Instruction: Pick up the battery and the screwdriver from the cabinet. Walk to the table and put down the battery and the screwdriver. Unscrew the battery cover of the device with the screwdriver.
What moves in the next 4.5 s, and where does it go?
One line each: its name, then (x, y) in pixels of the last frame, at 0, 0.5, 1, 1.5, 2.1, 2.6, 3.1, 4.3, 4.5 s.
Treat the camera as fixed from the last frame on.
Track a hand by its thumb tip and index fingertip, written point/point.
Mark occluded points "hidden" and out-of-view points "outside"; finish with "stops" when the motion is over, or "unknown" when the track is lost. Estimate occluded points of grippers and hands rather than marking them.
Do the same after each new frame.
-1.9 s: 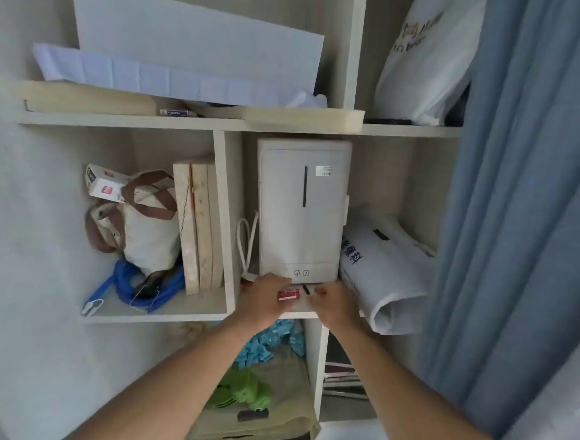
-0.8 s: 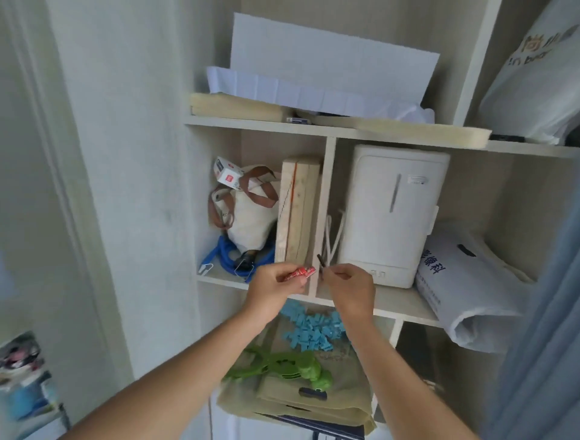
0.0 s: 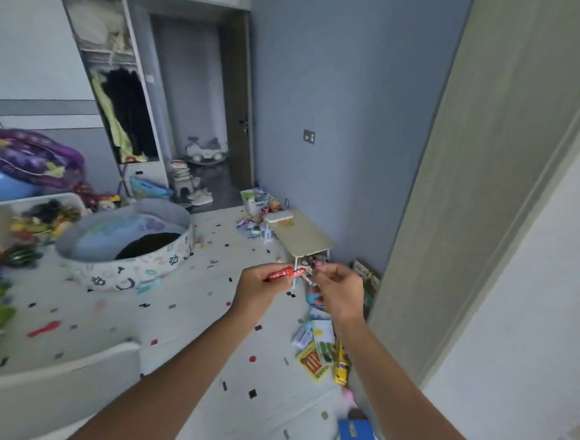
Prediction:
red battery: (282, 272) (259, 228) (244, 179) (250, 163) (263, 163) (279, 183) (285, 205) stops
red battery: (293, 274) (266, 231) (248, 183) (253, 167) (264, 166) (279, 186) (285, 207) stops
small black screwdriver: (315, 267) (281, 224) (258, 178) (261, 162) (270, 165) (283, 183) (287, 199) (297, 204) (299, 205)
left hand: (292, 283)/(298, 270) (266, 233)/(266, 224) (248, 183)/(250, 178) (252, 167)/(255, 165) (263, 167)/(267, 167) (280, 185)/(282, 187) (285, 207)/(288, 207) stops
right hand: (318, 278)/(316, 278) (284, 230)/(283, 228) (260, 181)/(260, 180) (261, 164)/(261, 163) (269, 167)/(270, 166) (282, 184)/(283, 184) (285, 200)/(286, 199) (297, 206)/(297, 204) (299, 206)/(298, 205)

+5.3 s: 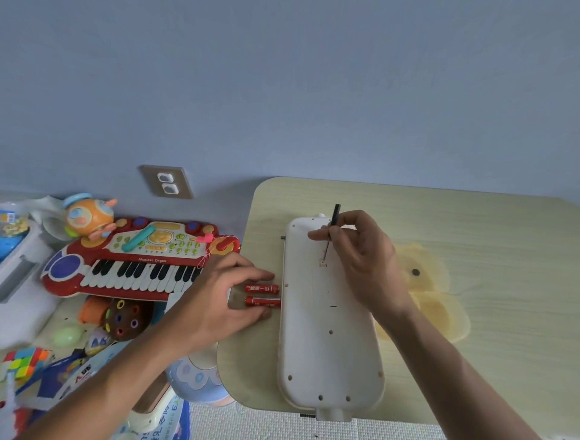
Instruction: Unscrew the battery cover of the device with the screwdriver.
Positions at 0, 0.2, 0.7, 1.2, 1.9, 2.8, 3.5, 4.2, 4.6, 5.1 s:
small black screwdriver: (331, 230) (329, 232) (327, 240) (329, 241) hidden (351, 246) (348, 253) (349, 247) (355, 254) (369, 246)
white battery cover: (327, 286) (327, 286) (327, 286) (327, 286) (327, 286) (329, 283) hidden hidden (336, 289) (259, 235)
left hand: (269, 312)/(275, 276) (269, 281)/(274, 248) (344, 218)/(351, 215) (344, 230)/(339, 223) (346, 234)/(339, 227) (331, 285)/(324, 262) (338, 268)/(325, 260) (340, 269)/(329, 263) (340, 291)/(336, 255) (259, 219)/(273, 207)
right hand: (337, 226)/(333, 228) (334, 229)/(331, 229) (337, 236)/(324, 228) (319, 239)/(324, 243) (318, 243)/(326, 249) (343, 243)/(339, 249) (339, 251)/(339, 264) (345, 255)/(350, 275) (344, 247)/(339, 257) (360, 240)/(355, 243)

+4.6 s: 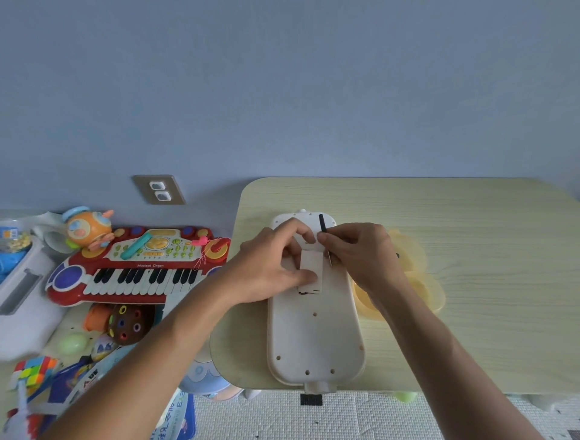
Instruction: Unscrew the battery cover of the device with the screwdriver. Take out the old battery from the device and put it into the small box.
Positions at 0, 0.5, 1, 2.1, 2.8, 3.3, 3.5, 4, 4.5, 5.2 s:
small black screwdriver: (325, 237) (339, 228) (438, 259) hidden (443, 267) stops
white battery cover: (311, 270) (244, 228) (253, 251) stops
orange and gold battery: hidden (301, 275) (301, 275) (301, 275) (302, 277) (302, 274) (302, 275) (313, 255) (385, 289) (385, 289)
orange and gold battery: hidden (312, 275) (312, 275) (312, 275) (312, 277) (314, 277) (317, 283) (345, 243) (402, 291) (396, 291)
left hand: (319, 275)/(313, 242) (243, 215)/(256, 203) (252, 241)/(251, 235) (277, 247)/(275, 242) (297, 264)/(303, 256) (295, 269)/(300, 255) (300, 271)/(303, 257) (316, 248)/(311, 236) (392, 280)/(394, 269) (402, 282)/(388, 231)
right hand: (322, 235)/(318, 245) (335, 227)/(330, 230) (435, 256)/(431, 255) (367, 247)/(368, 229) (311, 281)/(303, 268) (315, 278)/(300, 280) (331, 283)/(304, 286) (354, 243)/(348, 237) (403, 283)/(407, 277) (421, 287)/(429, 246)

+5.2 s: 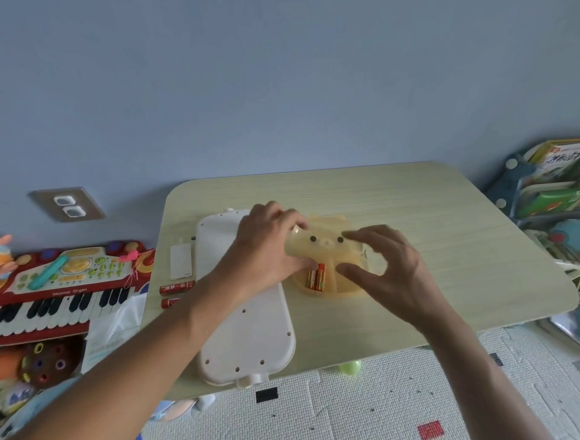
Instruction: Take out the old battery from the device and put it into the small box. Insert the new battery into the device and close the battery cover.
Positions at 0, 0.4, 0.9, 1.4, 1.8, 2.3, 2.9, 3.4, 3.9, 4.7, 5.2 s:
red battery: (177, 289) (177, 289) (177, 289) (177, 289) (177, 289) (177, 289) (162, 285) (169, 249) (228, 268) (232, 278) (230, 274)
red battery: (175, 302) (175, 302) (175, 302) (175, 302) (175, 302) (175, 302) (164, 315) (199, 254) (241, 262) (237, 274) (237, 273)
orange and gold battery: (311, 277) (311, 277) (304, 254) hidden hidden hidden hidden hidden hidden hidden hidden
orange and gold battery: (320, 277) (320, 277) (312, 254) hidden hidden hidden hidden hidden hidden hidden hidden
yellow bear-face plastic box: (326, 257) (329, 256) (325, 242) (322, 242) (320, 242) (296, 246) stops
left hand: (322, 266)/(309, 221) (313, 298)/(306, 200) (305, 270)/(301, 206) (314, 254)/(307, 229) (308, 253)/(307, 222) (195, 242)/(194, 234) (167, 291)/(168, 289) (173, 245)/(174, 235) (232, 260)/(231, 251) (233, 270)/(231, 256) (231, 283)/(229, 261)
right hand: (337, 269)/(344, 230) (344, 300)/(368, 211) (341, 271)/(356, 212) (339, 253)/(345, 227) (340, 248)/(346, 231) (264, 250)/(267, 232) (162, 312)/(165, 296) (204, 249)/(198, 240) (246, 258)/(246, 247) (242, 271)/(252, 273) (242, 278)/(247, 276)

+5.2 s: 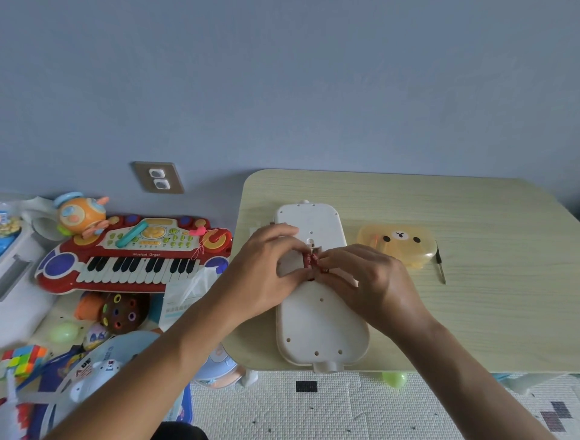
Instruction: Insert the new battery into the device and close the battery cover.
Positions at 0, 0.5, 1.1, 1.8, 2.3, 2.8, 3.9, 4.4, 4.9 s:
small black screwdriver: (440, 265) (440, 265) (440, 265) (440, 265) (440, 265) (440, 265) (440, 265) (438, 246) (325, 217)
white battery cover: hidden hidden (261, 236) (261, 220) (315, 259) stops
left hand: (311, 270)/(308, 249) (316, 277)/(303, 223) (280, 241)/(276, 215) (261, 217)/(255, 197) (320, 263)/(324, 230) (320, 265)/(321, 233) (321, 269)/(316, 221) (331, 290)/(305, 215) (331, 290)/(306, 215)
right hand: (322, 267)/(326, 266) (318, 270)/(318, 229) (314, 289)/(320, 230) (319, 299)/(322, 234) (319, 298)/(319, 232) (318, 298)/(317, 232) (423, 214)/(416, 204) (440, 253)/(439, 255) (338, 203)/(337, 200)

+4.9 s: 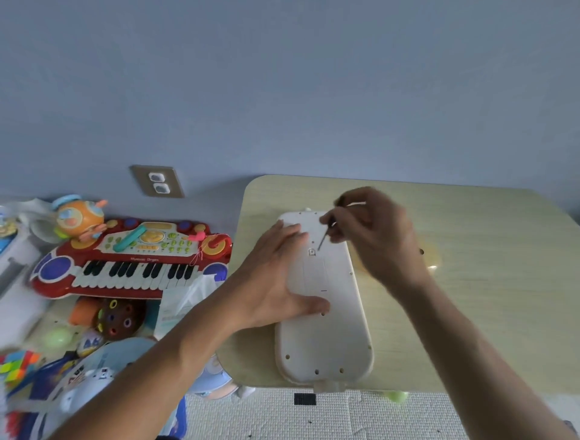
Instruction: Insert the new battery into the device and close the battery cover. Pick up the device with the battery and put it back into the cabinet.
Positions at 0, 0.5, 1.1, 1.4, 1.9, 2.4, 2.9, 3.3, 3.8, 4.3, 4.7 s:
small black screwdriver: (328, 229) (324, 227) (313, 236) (316, 237) (313, 237) (316, 236) (334, 219) (463, 257) (476, 241) hidden hidden
yellow bear-face plastic box: (426, 255) (426, 255) (426, 255) (426, 255) (426, 255) (426, 255) (426, 255) (409, 258) (441, 221) hidden hidden
left hand: (333, 304)/(308, 225) (332, 304)/(306, 225) (335, 223)/(324, 209) (329, 219)/(335, 213) (328, 218)/(326, 211) (324, 217)/(337, 208) (338, 215)/(345, 188) (390, 281)/(370, 220) (407, 246)/(396, 209) unknown
right hand: (341, 213)/(341, 210) (336, 217)/(334, 216) (309, 229)/(319, 231) (314, 232)/(312, 233) (306, 231)/(320, 237) (313, 229)/(309, 230) (335, 219)/(325, 222) (427, 257)/(445, 237) (436, 244)/(449, 218) unknown

